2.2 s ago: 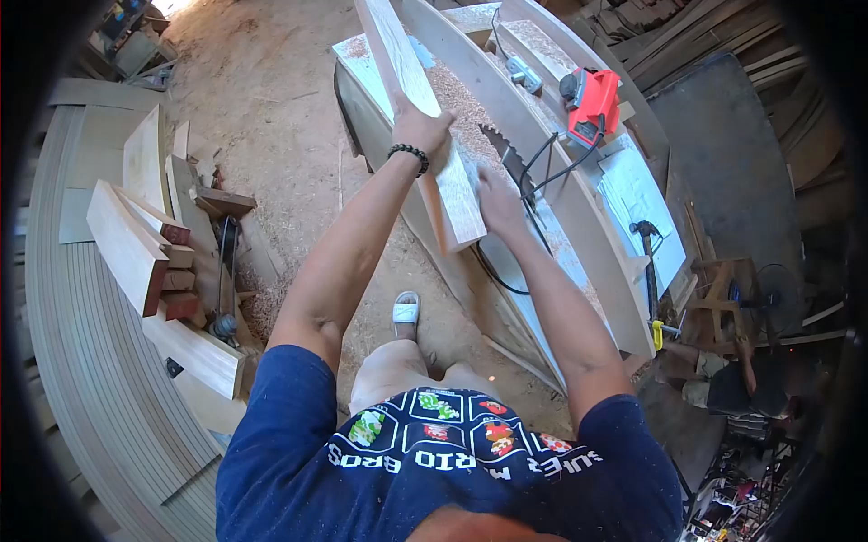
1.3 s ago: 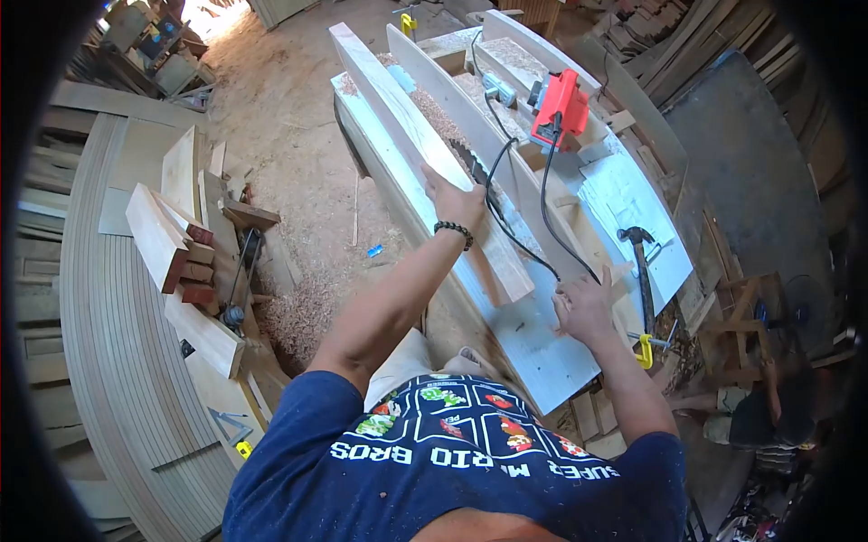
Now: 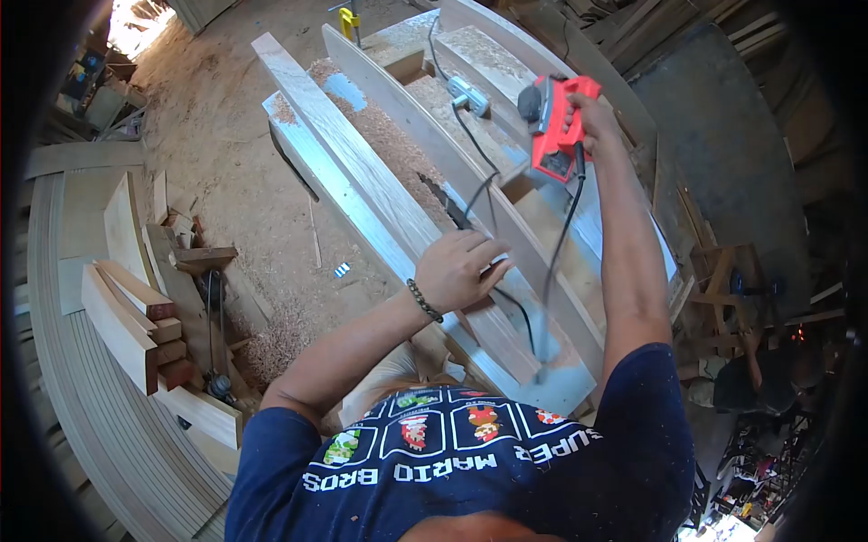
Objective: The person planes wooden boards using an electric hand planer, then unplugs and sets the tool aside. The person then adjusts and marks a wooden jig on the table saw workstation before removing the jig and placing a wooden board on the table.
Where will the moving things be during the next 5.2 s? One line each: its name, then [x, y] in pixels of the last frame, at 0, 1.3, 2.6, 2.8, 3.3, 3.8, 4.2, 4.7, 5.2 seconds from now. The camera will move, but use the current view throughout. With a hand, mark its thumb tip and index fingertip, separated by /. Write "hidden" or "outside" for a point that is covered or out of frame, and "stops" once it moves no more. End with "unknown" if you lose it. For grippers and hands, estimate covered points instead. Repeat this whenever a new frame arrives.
red electric hand planer: [559, 125] [581, 433] [524, 377] [511, 367] [474, 316] [415, 237] [365, 177] [323, 119] [294, 82]
black power cord: [542, 305] [561, 463] [617, 426] [623, 426] [528, 415] [524, 309] [434, 245] [381, 193] [287, 88]
left hand: [513, 268]/[509, 242] [665, 431]/[652, 411] [587, 480]/[621, 454] [593, 478]/[629, 452] [457, 417]/[442, 374] [482, 377]/[505, 360] [441, 318]/[454, 290] [417, 285]/[425, 246] [416, 285]/[427, 242]
right hand: [566, 95]/[565, 101] [579, 440]/[583, 412] [546, 391]/[548, 383] [533, 370]/[537, 366] [489, 300]/[500, 305] [415, 206]/[430, 215] [357, 139]/[374, 151] [311, 83]/[325, 93] [282, 52]/[294, 60]

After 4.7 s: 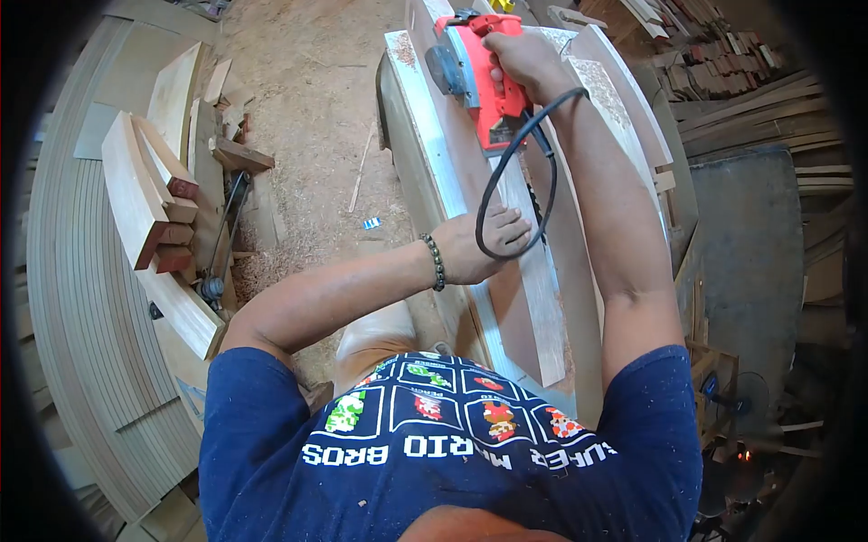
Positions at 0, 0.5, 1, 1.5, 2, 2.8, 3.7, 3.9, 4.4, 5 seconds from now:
long wooden board with slot: [495, 183] [495, 183] [495, 183] [495, 183] [495, 183] [495, 183] [504, 199] [497, 181] [480, 168] [470, 178]
red electric hand planer: [481, 79] [462, 31] outside outside outside [617, 411] [548, 460] [545, 449] stops
black power cord: [499, 169] [449, 32] outside outside [525, 61] [720, 392] [608, 324] [607, 309] [606, 310] [604, 320]
left hand: [502, 264]/[527, 233] [500, 264]/[527, 231] [492, 259]/[524, 236] [494, 256]/[523, 245] [492, 255]/[515, 235] [775, 313]/[746, 329] [498, 159]/[493, 125] [463, 81]/[459, 64] [426, 26]/[436, 8] [510, 218]/[511, 177]
right hand: [489, 43]/[494, 58] outside/[468, 12] outside outside outside [638, 411]/[636, 399] [557, 458]/[559, 455] [557, 451]/[556, 451] [556, 443]/[556, 443] [558, 440]/[554, 442]

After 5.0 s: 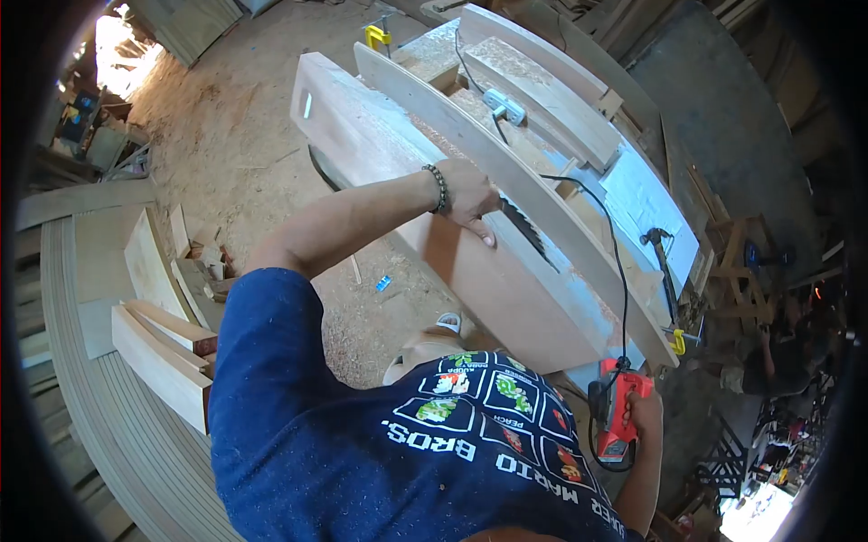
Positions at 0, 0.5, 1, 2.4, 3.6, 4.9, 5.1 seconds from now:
long wooden board with slot: [441, 230] [425, 223] [424, 224] [438, 212] [433, 197] stops
red electric hand planer: [618, 409] [619, 409] [622, 389] [572, 397] [565, 377] [479, 296] [460, 279]
black power cord: [621, 271] [619, 271] [617, 263] [609, 344] [592, 355] [629, 387] [628, 380]
left hand: [493, 245]/[475, 204] [485, 242]/[481, 217] [429, 252]/[376, 243] [476, 330]/[473, 326] [562, 408]/[547, 408] [609, 421]/[606, 405] [606, 417]/[605, 400]
right hand: [632, 394]/[629, 397] [634, 396]/[633, 398] [637, 383]/[636, 383] [581, 413]/[585, 396] [576, 388]/[580, 371] [481, 292]/[491, 279] [460, 273]/[470, 258]

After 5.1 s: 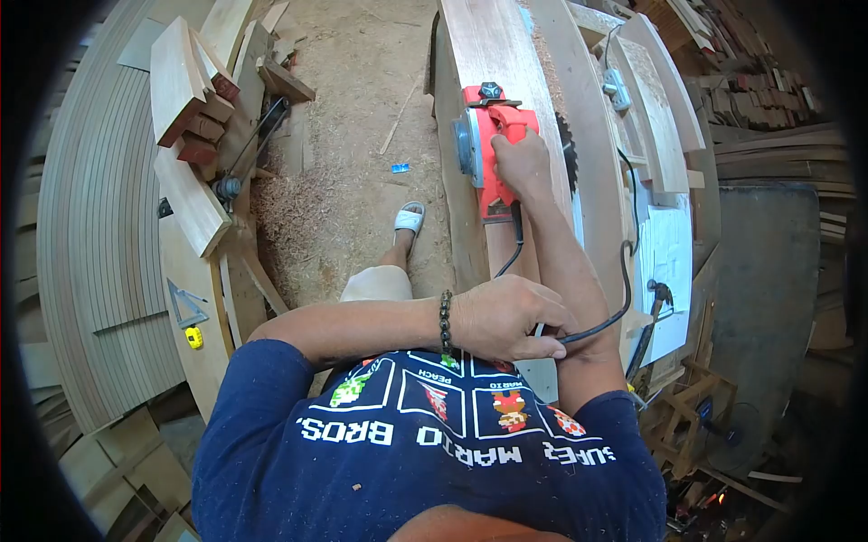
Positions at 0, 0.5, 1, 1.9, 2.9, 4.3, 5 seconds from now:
red electric hand planer: [494, 146] [479, 80] [464, 25] outside [520, 235] [532, 265] [515, 148]
black power cord: [610, 321] [538, 262] [521, 191] [494, 55] [574, 237] [646, 383] [658, 272]
left hand: [558, 354]/[569, 333] [479, 193]/[479, 186] [482, 130]/[462, 145] [487, 144]/[465, 155] [685, 164]/[667, 179] [612, 409]/[614, 390] [625, 301]/[630, 283]
right hand: [500, 137]/[515, 139] [486, 60]/[495, 69] [470, 9]/[474, 17] outside [515, 234]/[528, 225] [533, 280]/[546, 274] [517, 152]/[531, 154]

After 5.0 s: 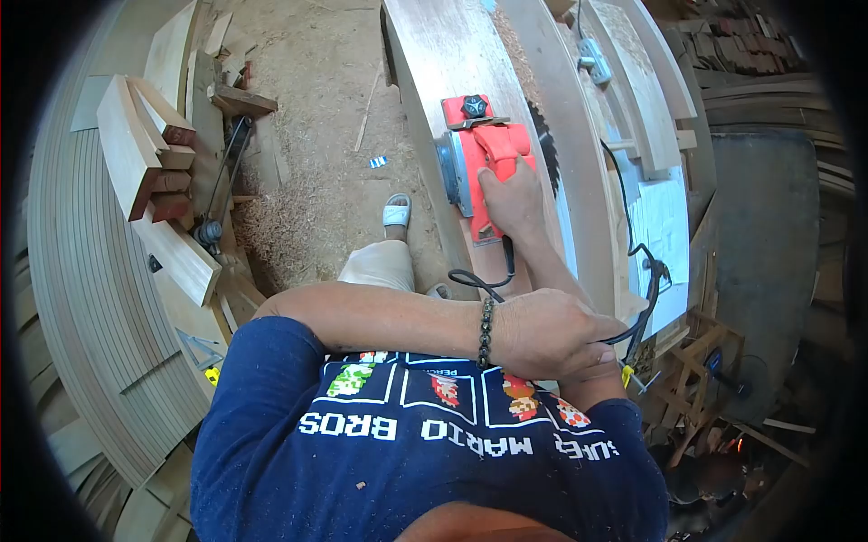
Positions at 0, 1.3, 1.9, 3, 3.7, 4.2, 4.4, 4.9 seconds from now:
red electric hand planer: [486, 163] outside outside [544, 343] [523, 243] [490, 128] [470, 77] outside
black power cord: [637, 322] [374, 12] outside [595, 285] [625, 339] [606, 228] [591, 179] [536, 36]
left hand: [600, 358]/[609, 330] outside/[467, 4] outside [578, 320]/[594, 271] [584, 367]/[612, 330] [562, 251]/[588, 225] [542, 195]/[572, 179] [515, 33]/[549, 41]
right hand: [488, 169]/[504, 165] outside outside [544, 365]/[562, 343] [520, 266]/[540, 250] [489, 141]/[511, 132] [466, 80]/[496, 79] outside

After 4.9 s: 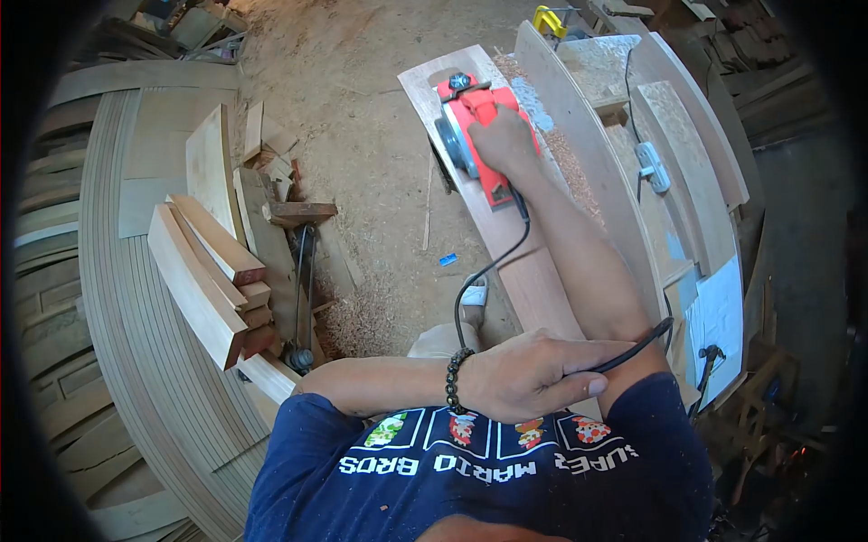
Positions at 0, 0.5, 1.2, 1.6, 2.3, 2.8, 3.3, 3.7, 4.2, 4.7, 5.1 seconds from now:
red electric hand planer: [481, 131] [440, 67] [562, 332] [606, 456] [598, 451] [594, 427] [583, 368] [563, 280] [509, 141] [464, 63] [474, 87]
black power cord: [617, 360] [571, 292] [578, 447] [574, 348] [553, 367] [608, 453] [636, 511] [648, 497] [630, 422] [584, 306] [582, 355]
left hand: [599, 385]/[628, 343] [561, 313]/[593, 270] [550, 442]/[546, 436] [535, 356]/[528, 352] [530, 390]/[519, 387] [583, 473]/[590, 455] [608, 529]/[639, 497] [620, 516]/[654, 476] [604, 448]/[644, 399] [557, 333]/[598, 285] [540, 392]/[580, 341]
right hand: [477, 126]/[494, 119] [431, 44]/[448, 43] [565, 348]/[585, 320] [605, 470]/[619, 455] [594, 470]/[606, 455] [590, 447]/[605, 426] [581, 387]/[604, 360] [563, 291]/[582, 269] [507, 130]/[523, 121] [456, 39]/[476, 38] [467, 64]/[487, 64]

